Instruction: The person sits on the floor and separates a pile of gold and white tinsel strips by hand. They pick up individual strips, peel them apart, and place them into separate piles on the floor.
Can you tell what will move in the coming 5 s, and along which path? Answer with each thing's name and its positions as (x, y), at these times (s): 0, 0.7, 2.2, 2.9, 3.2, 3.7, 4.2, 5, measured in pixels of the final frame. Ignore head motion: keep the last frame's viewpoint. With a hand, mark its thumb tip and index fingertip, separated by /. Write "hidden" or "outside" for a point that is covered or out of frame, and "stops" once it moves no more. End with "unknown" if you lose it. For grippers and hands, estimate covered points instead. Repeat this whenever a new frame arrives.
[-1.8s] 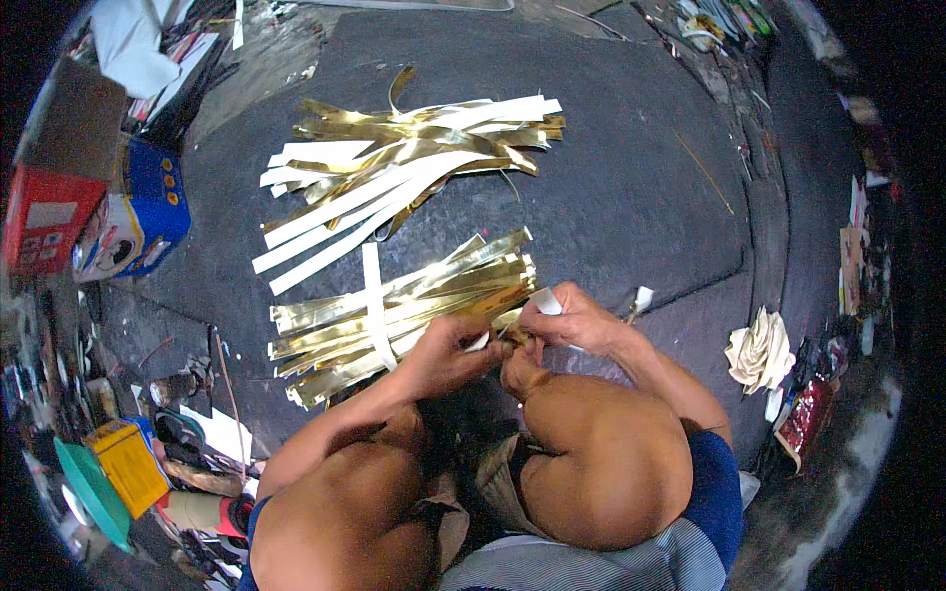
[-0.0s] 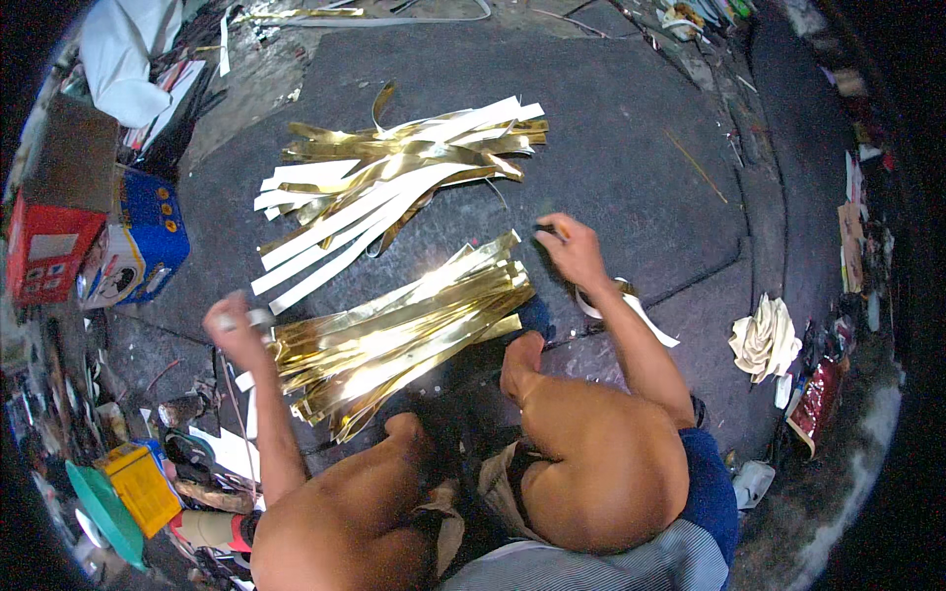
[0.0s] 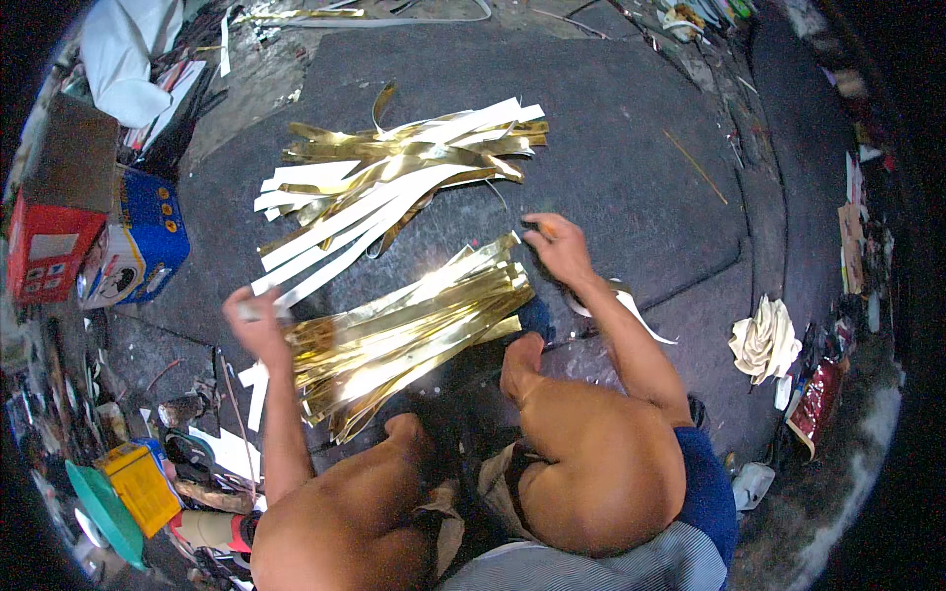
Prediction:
bunch of gold and white strips: (263, 362) (334, 352) (343, 325) (343, 329) (335, 325) (340, 322) (330, 324) (301, 308)
bunch of gold and white strips: (621, 298) (591, 306) (572, 268) (562, 265) (513, 269) (532, 290) (528, 289) (590, 269)
left hand: (257, 298)/(244, 300) (471, 307)/(451, 311) (441, 338)/(433, 334) (452, 333)/(444, 331) (460, 308)/(448, 304) (463, 329)/(444, 324) (389, 309)/(392, 304) (355, 311)/(364, 311)
right hand: (528, 240)/(528, 221) (496, 276)/(499, 284) (518, 285)/(512, 270) (497, 295)/(499, 288) (464, 309)/(470, 307) (462, 316)/(461, 317) (473, 288)/(464, 287) (513, 284)/(509, 274)

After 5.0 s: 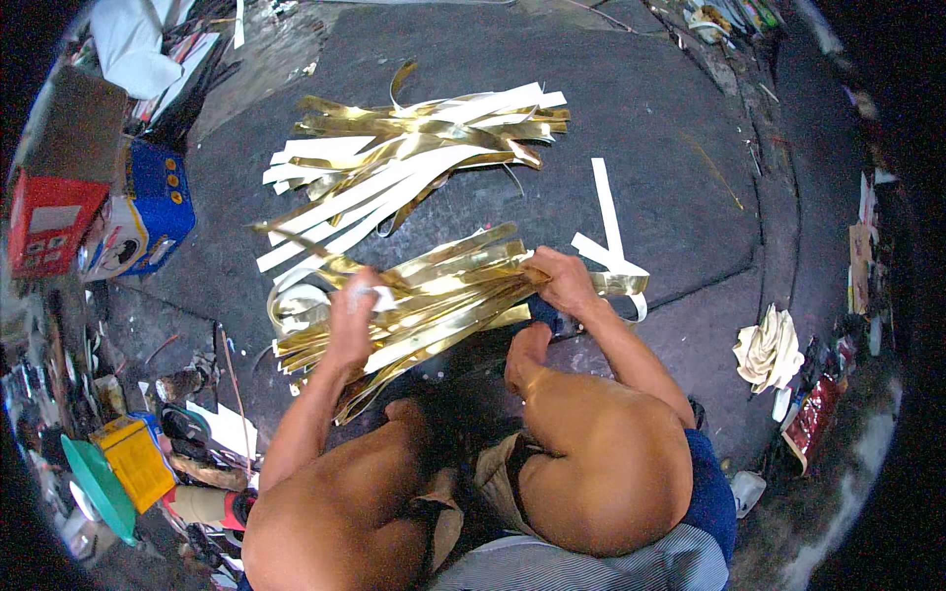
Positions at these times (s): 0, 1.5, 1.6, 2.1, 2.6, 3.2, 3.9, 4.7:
bunch of gold and white strips: (310, 288) (260, 316) (281, 316) (326, 266) (319, 256) (310, 253) (208, 291) (130, 254)
bunch of gold and white strips: (609, 269) (615, 262) (585, 270) (556, 277) (558, 271) (585, 266) (659, 200) (190, 242)
left hand: (366, 294)/(376, 294) (170, 313)/(178, 308) (231, 276)/(229, 272) (396, 231)/(371, 254) (427, 249)/(389, 260) (377, 261)/(371, 266) (201, 309)/(192, 294) unknown
right hand: (530, 277)/(527, 266) (667, 196)/(660, 200) (618, 191)/(622, 196) (539, 223)/(549, 226) (555, 219)/(562, 224) (647, 191)/(637, 206) (694, 88)/(705, 106) (59, 156)/(66, 117)

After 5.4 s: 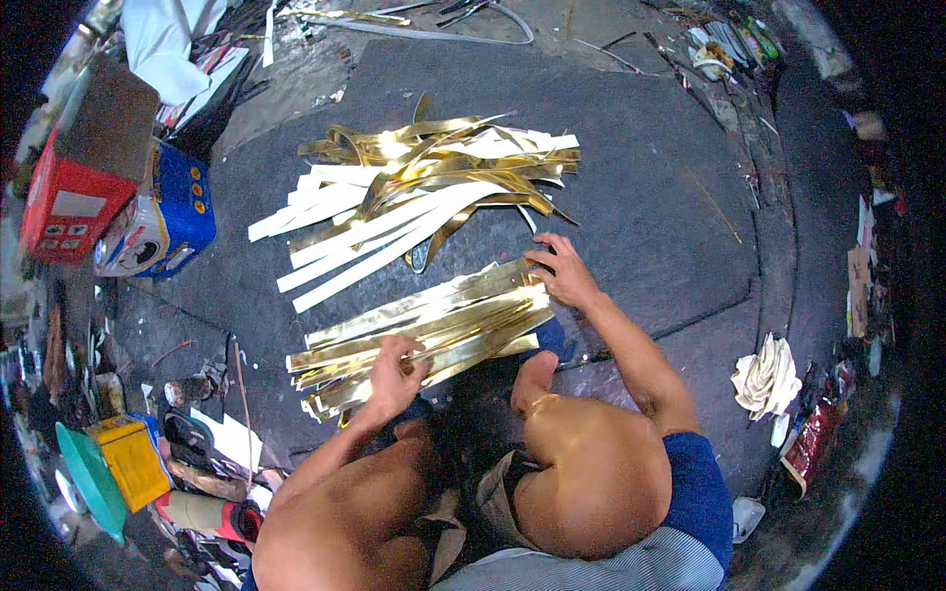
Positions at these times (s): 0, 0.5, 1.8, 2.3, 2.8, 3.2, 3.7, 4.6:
bunch of gold and white strips: hidden (387, 326) (314, 338) (393, 381) (396, 331) (395, 320) (404, 328) (354, 312)
bunch of gold and white strips: hidden hidden (605, 302) (578, 335) (571, 381) (564, 380) (554, 361) (548, 231)
left hand: (427, 361)/(421, 347) (478, 323)/(470, 317) (202, 341)/(204, 330) (411, 306)/(391, 293) (509, 349)/(499, 340) (498, 353)/(486, 352) (406, 320)/(413, 311) (452, 323)/(438, 307)
right hand: (536, 269)/(529, 255) (504, 293)/(506, 296) (690, 271)/(690, 272) (553, 286)/(542, 270) (501, 342)/(497, 334) (494, 343)/(491, 348) (534, 296)/(519, 300) (500, 284)/(502, 273)

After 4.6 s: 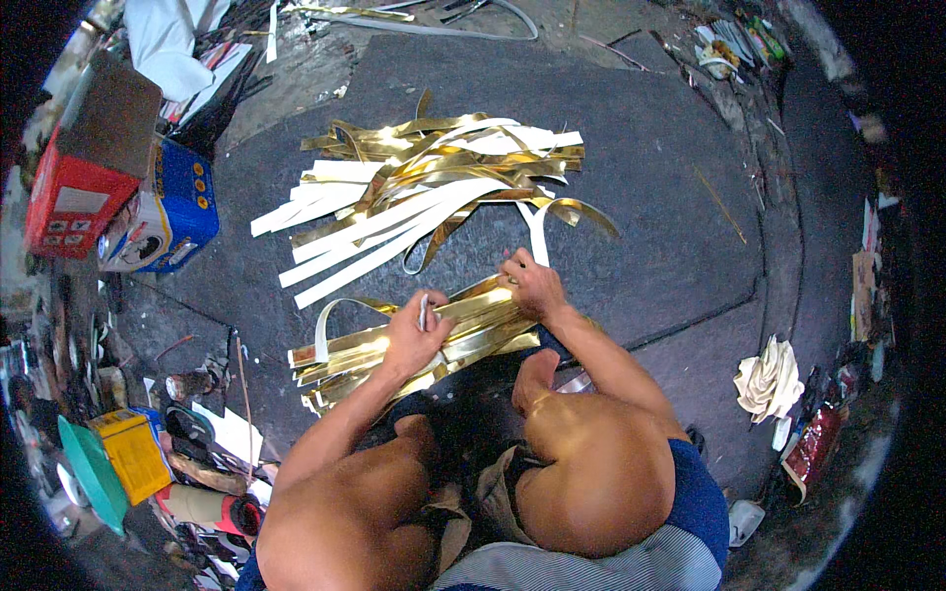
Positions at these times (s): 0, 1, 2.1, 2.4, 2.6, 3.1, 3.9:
bunch of gold and white strips: (355, 307) (384, 314) (310, 303) (405, 301) (401, 291) (365, 303) (396, 298)
bunch of gold and white strips: (550, 229) (560, 299) (600, 289) (589, 295) (570, 298) (600, 314) (598, 313)
left hand: (452, 320)/(439, 303) (468, 306)/(460, 323) (369, 286)/(359, 284) (478, 338)/(464, 341) (496, 326)/(471, 326) (294, 301)/(305, 302) (476, 351)/(460, 334)
right hand: (501, 281)/(504, 270) (471, 296)/(469, 305) (532, 308)/(530, 293) (524, 305)/(525, 307) (491, 310)/(493, 319) (629, 252)/(616, 249) (542, 305)/(541, 298)

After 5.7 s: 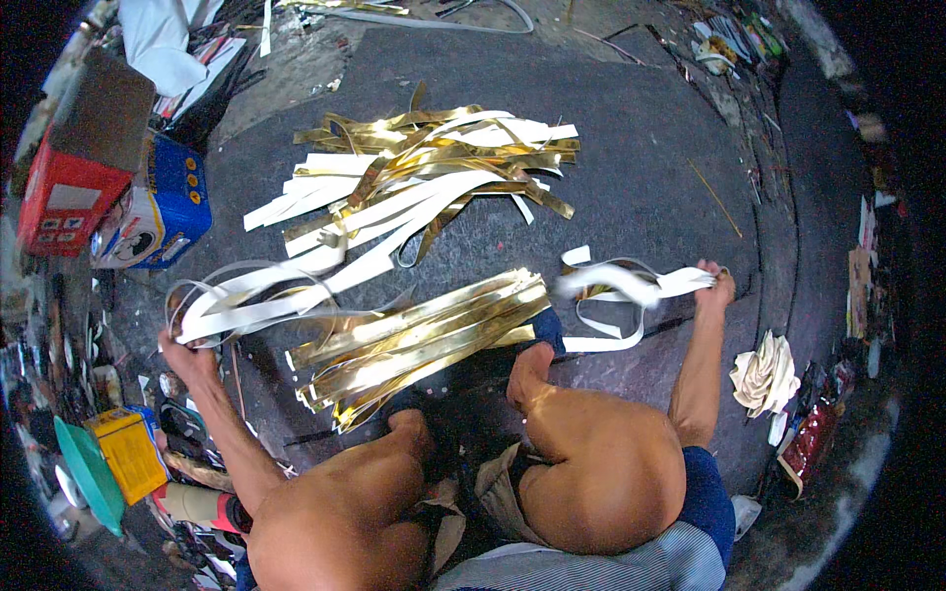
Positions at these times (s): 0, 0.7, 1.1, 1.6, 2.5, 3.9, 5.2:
bunch of gold and white strips: (251, 303) (355, 275) (358, 271) (366, 267) (370, 271) (140, 114) hidden
bunch of gold and white strips: (621, 288) (539, 295) (539, 290) (540, 286) (540, 288) (241, 124) hidden
left hand: (175, 311)/(185, 293) (422, 257)/(428, 287) (434, 258)/(436, 285) (452, 263)/(450, 285) (460, 276)/(454, 291) (104, 67)/(114, 41) (477, 320)/(466, 319)
right hand: (719, 263)/(715, 261) (453, 268)/(450, 290) (461, 262)/(461, 283) (465, 263)/(469, 283) (470, 264)/(473, 281) (212, 200)/(215, 104) (490, 310)/(486, 306)

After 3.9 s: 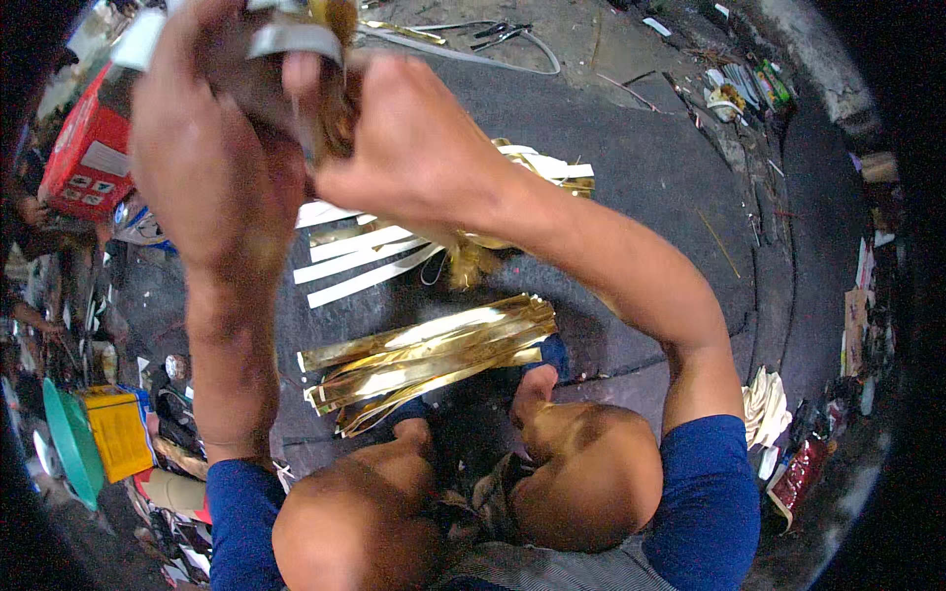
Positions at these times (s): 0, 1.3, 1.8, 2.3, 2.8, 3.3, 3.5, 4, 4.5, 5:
bunch of gold and white strips: hidden (414, 337) (404, 306) (262, 339) (371, 364) (387, 345) (387, 345) (248, 323) (377, 347) (386, 343)
bunch of gold and white strips: hidden hidden hidden (634, 330) (610, 336) (576, 339) (546, 333) (637, 337) (605, 323) (582, 338)
left hand: (239, 25)/(240, 6) (502, 337)/(491, 336) (482, 317)/(476, 324) (186, 314)/(195, 307) (485, 350)/(475, 349) (502, 333)/(486, 337) (496, 324)/(482, 329) (171, 304)/(176, 304) (477, 356)/(465, 351) (506, 336)/(497, 335)
right hand: (301, 177)/(312, 95) (514, 329)/(510, 326) (494, 299)/(497, 312) (700, 291)/(695, 296) (530, 313)/(529, 309) (504, 320)/(504, 329) (519, 306)/(511, 310) (705, 280)/(703, 284) (540, 325)/(534, 314) (511, 323)/(512, 331)

